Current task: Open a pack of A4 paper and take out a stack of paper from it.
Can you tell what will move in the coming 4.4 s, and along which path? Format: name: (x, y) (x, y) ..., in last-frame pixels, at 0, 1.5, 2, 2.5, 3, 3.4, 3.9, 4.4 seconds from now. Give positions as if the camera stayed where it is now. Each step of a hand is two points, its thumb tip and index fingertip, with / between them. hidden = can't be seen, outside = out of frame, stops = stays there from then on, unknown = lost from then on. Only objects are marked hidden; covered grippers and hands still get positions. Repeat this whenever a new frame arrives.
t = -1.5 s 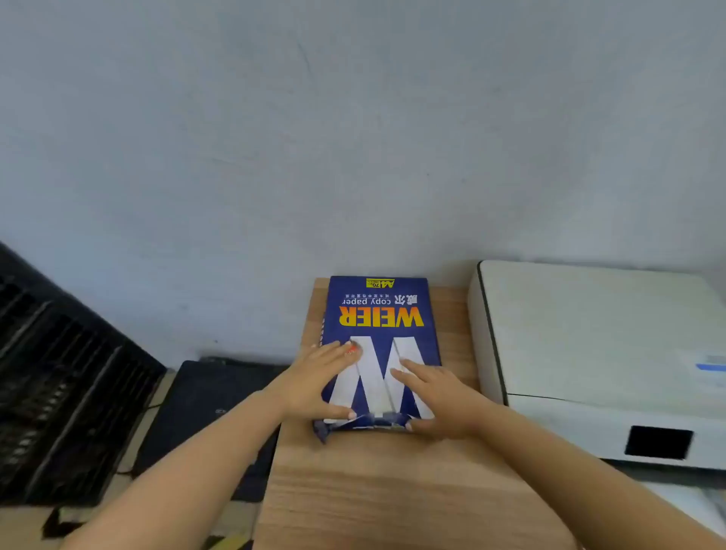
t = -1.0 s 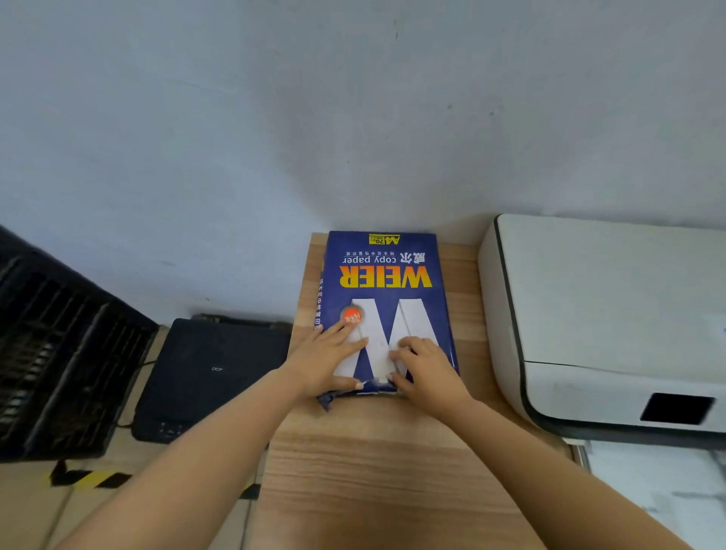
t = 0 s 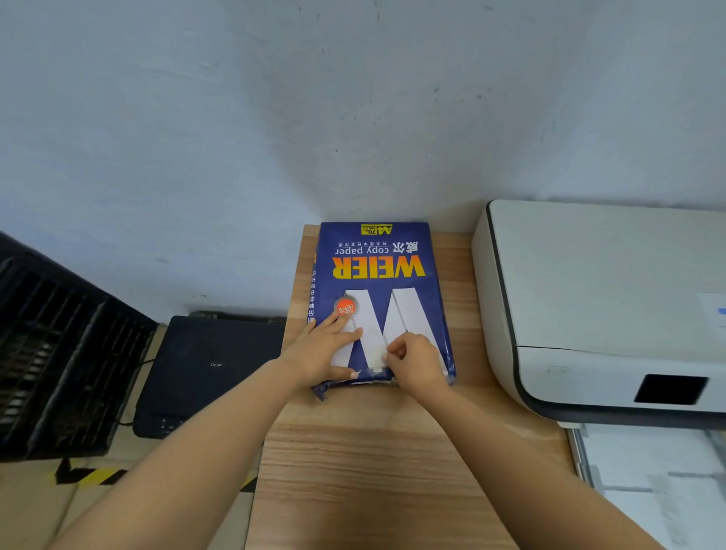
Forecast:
blue WEIER A4 paper pack: (380, 298) (393, 340) (410, 348) (414, 373) (407, 356) (408, 350) (459, 493) hidden
stack of white A4 paper: hidden hidden hidden (385, 375) (385, 375) (385, 375) (386, 395) (402, 450)
left hand: (357, 368)/(361, 325) (369, 381)/(362, 326) (369, 398)/(361, 327) (363, 364)/(367, 343) (363, 361)/(366, 344) (366, 372)/(366, 344) (379, 406)/(378, 376) (387, 473)/(389, 459)
right hand: (391, 352)/(392, 351) (394, 423)/(393, 419) (424, 390)/(420, 378) (424, 379)/(418, 377) (425, 395)/(417, 384) (428, 382)/(412, 368) (428, 408)/(417, 392) (444, 480)/(444, 478)

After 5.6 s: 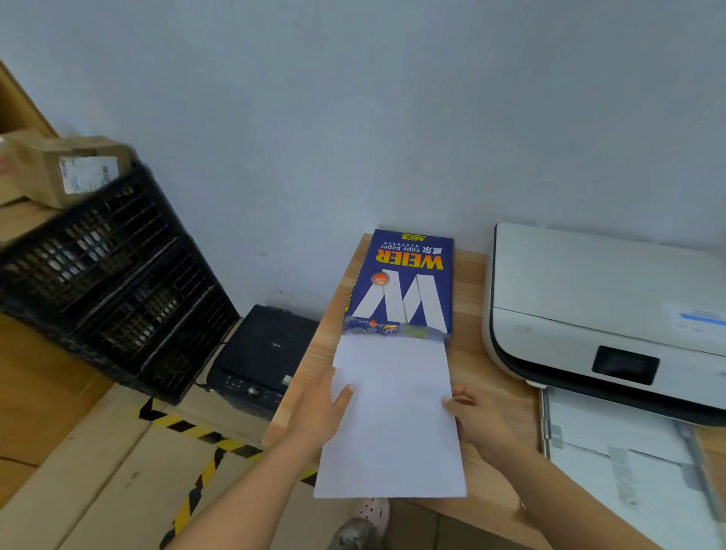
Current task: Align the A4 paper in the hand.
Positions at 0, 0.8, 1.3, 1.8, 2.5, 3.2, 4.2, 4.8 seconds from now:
stack of white A4 paper: (391, 412) (398, 300) (396, 300) (396, 288) (409, 293) (402, 276) (413, 328) (419, 336)
left hand: (355, 382)/(340, 369) (348, 297)/(343, 297) (342, 301)/(347, 296) (344, 284)/(349, 287) (366, 278)/(372, 273) (349, 267)/(355, 263) (351, 333)/(355, 332) (357, 345)/(361, 348)
right hand: (443, 402)/(441, 402) (451, 319)/(451, 317) (444, 321)/(440, 317) (444, 304)/(443, 305) (465, 306)/(488, 292) (449, 288)/(449, 298) (468, 350)/(467, 363) (476, 362)/(472, 369)

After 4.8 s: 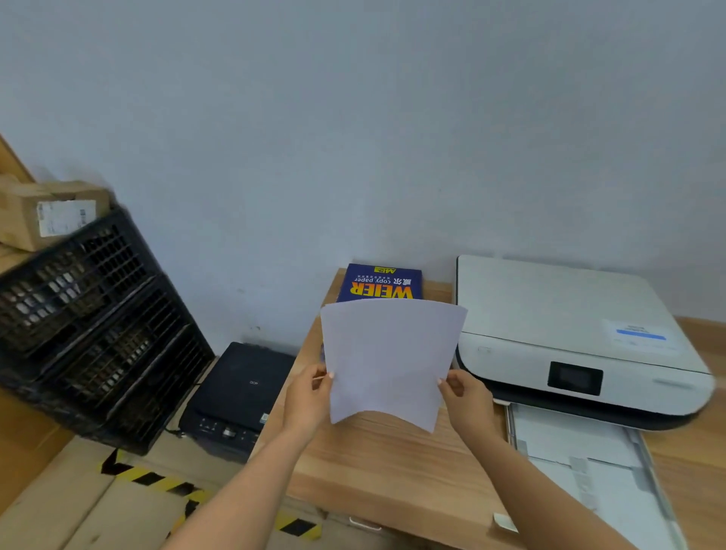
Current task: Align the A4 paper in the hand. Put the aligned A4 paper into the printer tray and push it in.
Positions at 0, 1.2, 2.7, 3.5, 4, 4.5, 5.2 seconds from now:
stack of white A4 paper: (389, 359) (391, 331) (390, 338) (593, 398) (654, 510) (642, 544) (633, 529)
left hand: (331, 371)/(336, 374) (337, 347)/(338, 346) (339, 351)/(345, 355) (517, 385)/(519, 344) (573, 488)/(575, 449) (561, 521)/(554, 482) (556, 522)/(558, 519)
right hand: (441, 381)/(439, 388) (442, 364)/(440, 365) (440, 359)/(438, 365) (677, 407)/(675, 380) outside/(718, 490) (714, 538)/(711, 541) outside

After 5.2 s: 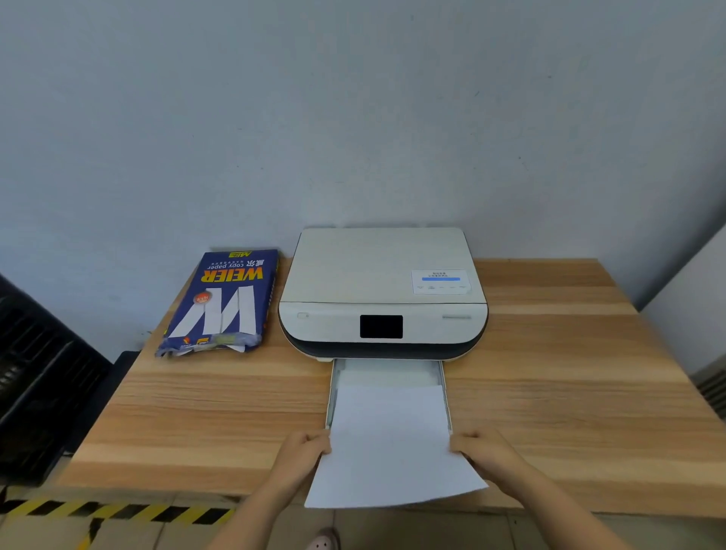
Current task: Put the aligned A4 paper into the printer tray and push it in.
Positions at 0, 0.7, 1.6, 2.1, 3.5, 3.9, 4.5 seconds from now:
stack of white A4 paper: (391, 443) (392, 455) (393, 449) (391, 463) (396, 480) (393, 453) (393, 431)
left hand: (327, 453)/(333, 450) (324, 470)/(330, 463) (328, 446)/(337, 426) (321, 465)/(339, 445) (324, 468)/(335, 442) (328, 449)/(337, 428) (332, 426)/(338, 409)
right hand: (455, 450)/(463, 454) (456, 459)/(470, 459) (449, 443)/(447, 427) (447, 457)/(444, 444) (453, 459)/(448, 431) (449, 446)/(446, 423) (449, 422)/(443, 405)

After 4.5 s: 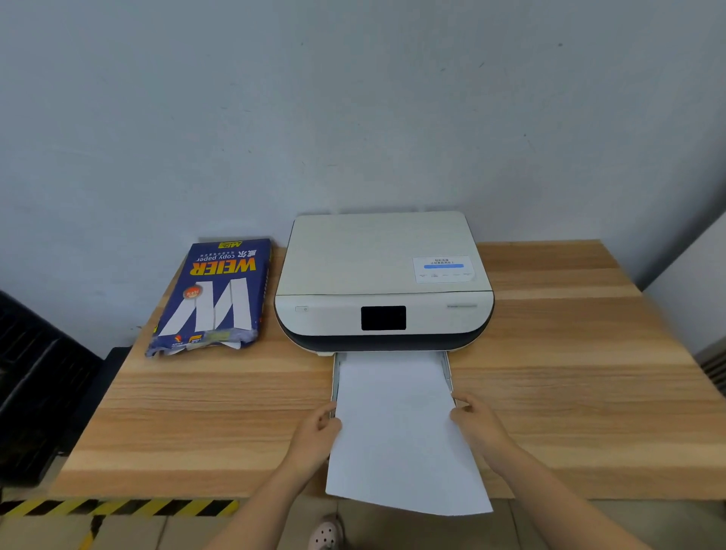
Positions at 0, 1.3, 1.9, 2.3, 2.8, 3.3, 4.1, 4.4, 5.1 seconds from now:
stack of white A4 paper: (399, 426) (395, 400) stops
left hand: (336, 425)/(342, 406) (343, 412)/(334, 396) (338, 412)/(329, 400) (343, 438)/(333, 403) (354, 456)/(331, 394) (354, 446)/(332, 399) (341, 394)/(332, 390) (338, 393)/(333, 390) (336, 388)/(334, 393)
right hand: (457, 415)/(450, 397) (456, 419)/(456, 398) (453, 412)/(460, 394) (449, 425)/(460, 397) (431, 455)/(449, 391) (430, 449)/(457, 398) (443, 393)/(451, 394) (450, 389)/(450, 394) (452, 387)/(452, 396)

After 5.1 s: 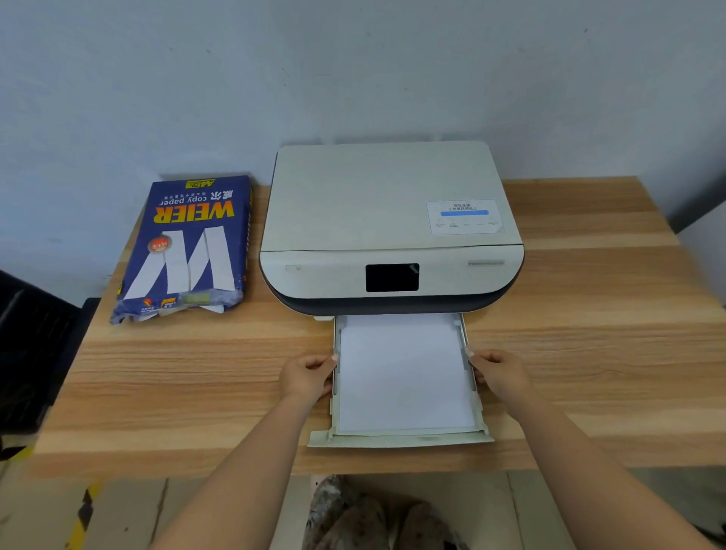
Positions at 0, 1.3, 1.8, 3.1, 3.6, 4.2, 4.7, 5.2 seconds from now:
stack of white A4 paper: (404, 369) (404, 369) (403, 356) (400, 331) (399, 329) (397, 322) hidden hidden
white printer paper tray: (404, 380) (406, 378) (405, 364) (401, 341) (399, 336) (397, 325) (394, 316) (396, 317)
left hand: (338, 356)/(336, 361) (371, 448)/(335, 362) (369, 418)/(336, 345) (361, 374)/(350, 354) (363, 382)/(346, 344) (381, 361)/(349, 328) (377, 348)/(353, 316) (377, 344)/(355, 313)
right hand: (469, 353)/(468, 362) (454, 448)/(468, 370) (448, 419)/(465, 350) (445, 357)/(458, 342) (441, 371)/(444, 347) (430, 358)/(447, 328) (424, 351)/(443, 313) (425, 355)/(443, 315)

